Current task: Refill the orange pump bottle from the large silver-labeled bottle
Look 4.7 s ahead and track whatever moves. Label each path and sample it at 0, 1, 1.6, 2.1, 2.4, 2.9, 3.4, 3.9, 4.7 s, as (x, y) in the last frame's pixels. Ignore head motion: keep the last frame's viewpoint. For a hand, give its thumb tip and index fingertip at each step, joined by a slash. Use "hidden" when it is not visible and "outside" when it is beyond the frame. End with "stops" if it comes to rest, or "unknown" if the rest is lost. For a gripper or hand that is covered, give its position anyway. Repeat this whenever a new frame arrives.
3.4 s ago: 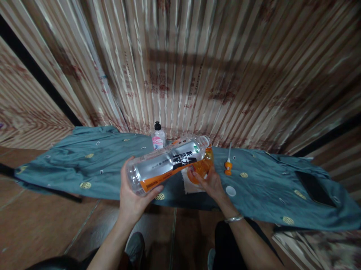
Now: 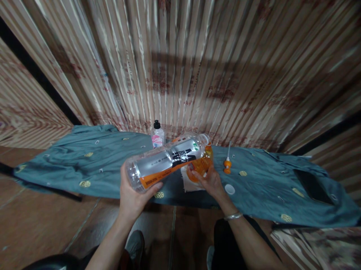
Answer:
left hand: (162, 179)/(137, 159) (161, 180)/(136, 159) (162, 180)/(136, 160) (163, 177)/(139, 158) (161, 179)/(137, 160) (162, 182)/(138, 162) (165, 183)/(138, 162) (165, 183)/(137, 161) (162, 188)/(131, 162)

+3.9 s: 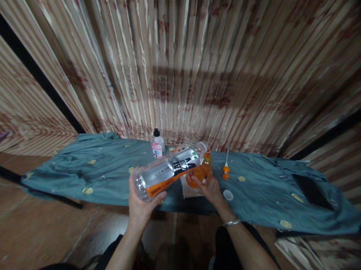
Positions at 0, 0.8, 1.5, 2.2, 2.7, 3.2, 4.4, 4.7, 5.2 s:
left hand: (164, 189)/(138, 168) (161, 194)/(132, 169) (159, 193)/(141, 174) (160, 193)/(141, 173) (161, 193)/(143, 174) (160, 194)/(140, 173) (157, 191)/(143, 174) (156, 190)/(138, 170) (156, 191)/(144, 173)

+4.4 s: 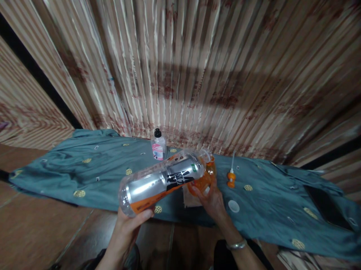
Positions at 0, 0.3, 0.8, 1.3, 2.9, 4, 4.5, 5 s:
left hand: (154, 206)/(140, 181) (154, 206)/(134, 175) (153, 206)/(140, 180) (154, 204)/(144, 183) (154, 203)/(147, 200) stops

